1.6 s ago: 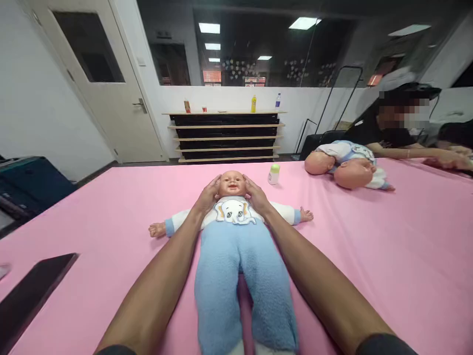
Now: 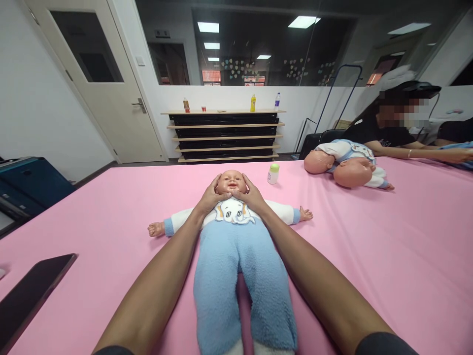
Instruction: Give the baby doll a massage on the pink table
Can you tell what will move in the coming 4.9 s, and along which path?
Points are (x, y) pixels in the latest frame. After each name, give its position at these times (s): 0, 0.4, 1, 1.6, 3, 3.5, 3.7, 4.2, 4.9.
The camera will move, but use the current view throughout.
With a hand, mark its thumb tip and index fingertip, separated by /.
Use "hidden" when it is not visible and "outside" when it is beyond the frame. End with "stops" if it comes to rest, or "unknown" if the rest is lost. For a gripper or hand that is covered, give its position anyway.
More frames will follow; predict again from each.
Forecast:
left hand: (231, 194)/(223, 174) (226, 184)/(223, 174) (227, 186)/(224, 174) (227, 187)/(223, 174) (221, 181)/(221, 175) (228, 189)/(223, 174) (226, 186)/(222, 174) (228, 189)/(222, 174) (229, 190)/(223, 174)
right hand: (235, 191)/(244, 173) (244, 180)/(243, 173) (242, 182)/(244, 173) (239, 186)/(244, 174) (240, 185)/(244, 174) (238, 188)/(244, 174) (246, 180)/(244, 174) (237, 190)/(244, 174) (236, 189)/(244, 174)

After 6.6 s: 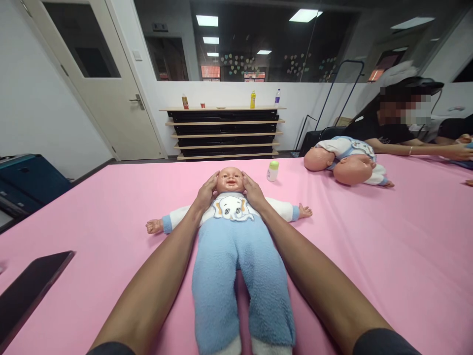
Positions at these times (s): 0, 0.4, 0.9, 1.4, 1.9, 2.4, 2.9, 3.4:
left hand: (220, 177)/(221, 171) (227, 186)/(221, 171) (227, 184)/(221, 171) (220, 178)/(221, 171) (228, 186)/(221, 171) (220, 178)/(220, 171) (229, 187)/(222, 171) (223, 180)/(221, 171)
right hand: (243, 176)/(243, 171) (236, 184)/(243, 171) (240, 180)/(243, 171) (244, 176)/(243, 171) (236, 186)/(244, 171) (240, 180)/(243, 171) (235, 185)/(244, 171) (244, 176)/(243, 171)

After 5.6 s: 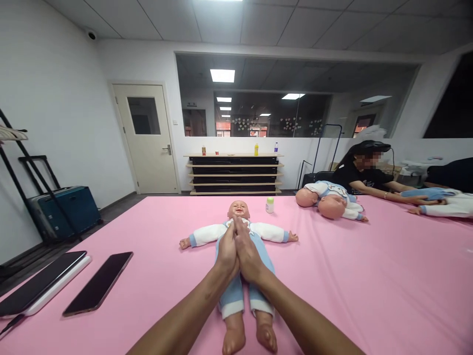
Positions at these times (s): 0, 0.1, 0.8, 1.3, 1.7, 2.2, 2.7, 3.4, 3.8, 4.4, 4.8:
left hand: (239, 228)/(247, 219) (238, 227)/(244, 219) (244, 226)/(248, 226) (236, 227)/(239, 225) (229, 226)/(231, 222) (240, 226)/(241, 217) (249, 235)/(256, 230) (233, 226)/(236, 228) (235, 225)/(237, 227) (245, 231)/(251, 228) (234, 228)/(238, 222)
right hand: (237, 234)/(234, 218) (247, 228)/(243, 218) (240, 233)/(233, 225) (243, 230)/(244, 223) (239, 235)/(234, 233) (242, 231)/(239, 221) (256, 227)/(253, 229) (243, 232)/(239, 231) (240, 231)/(235, 225) (252, 228)/(250, 225) (246, 231)/(242, 227)

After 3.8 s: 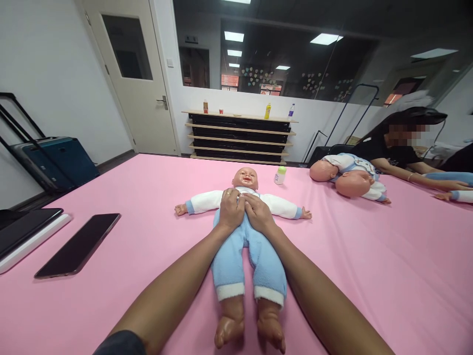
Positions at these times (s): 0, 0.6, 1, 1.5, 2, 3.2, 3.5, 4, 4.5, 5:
left hand: (241, 195)/(242, 198) (252, 203)/(259, 201) (239, 199)/(244, 192) (237, 197)/(241, 193) (250, 204)/(259, 201) (248, 204)/(256, 202) (244, 201)/(250, 196) (235, 198)/(239, 194) (249, 205)/(258, 201) (236, 197)/(240, 193)
right hand: (247, 203)/(240, 196) (261, 200)/(258, 197) (253, 204)/(249, 198) (247, 205)/(240, 196) (259, 203)/(256, 198) (260, 202)/(258, 203) (255, 205)/(249, 199) (250, 204)/(245, 196) (261, 201)/(258, 200) (250, 209)/(241, 202)

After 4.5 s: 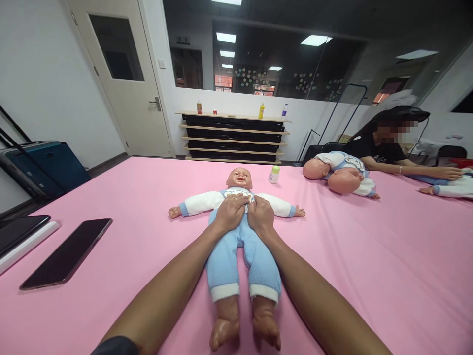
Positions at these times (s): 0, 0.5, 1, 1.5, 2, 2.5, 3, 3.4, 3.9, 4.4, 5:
left hand: (243, 205)/(252, 200) (230, 198)/(234, 194) (240, 202)/(245, 199) (236, 200)/(241, 194) (231, 198)/(235, 191) (238, 202)/(243, 197) (231, 199)/(234, 193) (234, 200)/(238, 193) (249, 205)/(252, 197) (236, 199)/(237, 195) (240, 201)/(239, 207)
right hand: (254, 201)/(252, 200) (244, 208)/(235, 202) (251, 201)/(247, 196) (250, 205)/(244, 201) (245, 205)/(239, 197) (247, 203)/(245, 194) (242, 206)/(236, 199) (247, 202)/(245, 194) (242, 209)/(235, 200) (248, 201)/(247, 198) (243, 205)/(240, 205)

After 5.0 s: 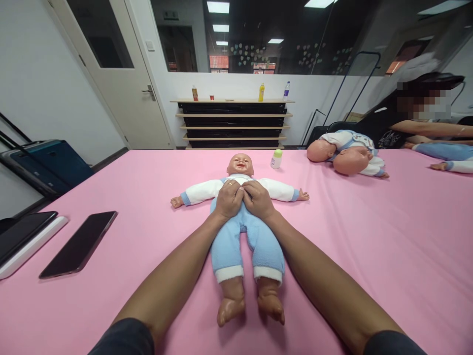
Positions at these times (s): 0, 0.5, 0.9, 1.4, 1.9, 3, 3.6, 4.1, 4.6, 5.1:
left hand: (241, 187)/(241, 194) (233, 187)/(234, 187) (236, 188)/(234, 192) (239, 188)/(241, 184) (235, 187)/(234, 192) (237, 189)/(237, 192) (229, 184)/(233, 185) (239, 184)/(246, 182) (234, 185)/(236, 186) (241, 187)/(242, 188)
right hand: (245, 191)/(241, 191) (252, 187)/(251, 186) (249, 189)/(249, 191) (247, 189)/(244, 182) (250, 189)/(250, 190) (247, 191)/(243, 191) (252, 187)/(249, 183) (246, 191)/(239, 187) (250, 187)/(249, 183) (244, 192)/(239, 189)

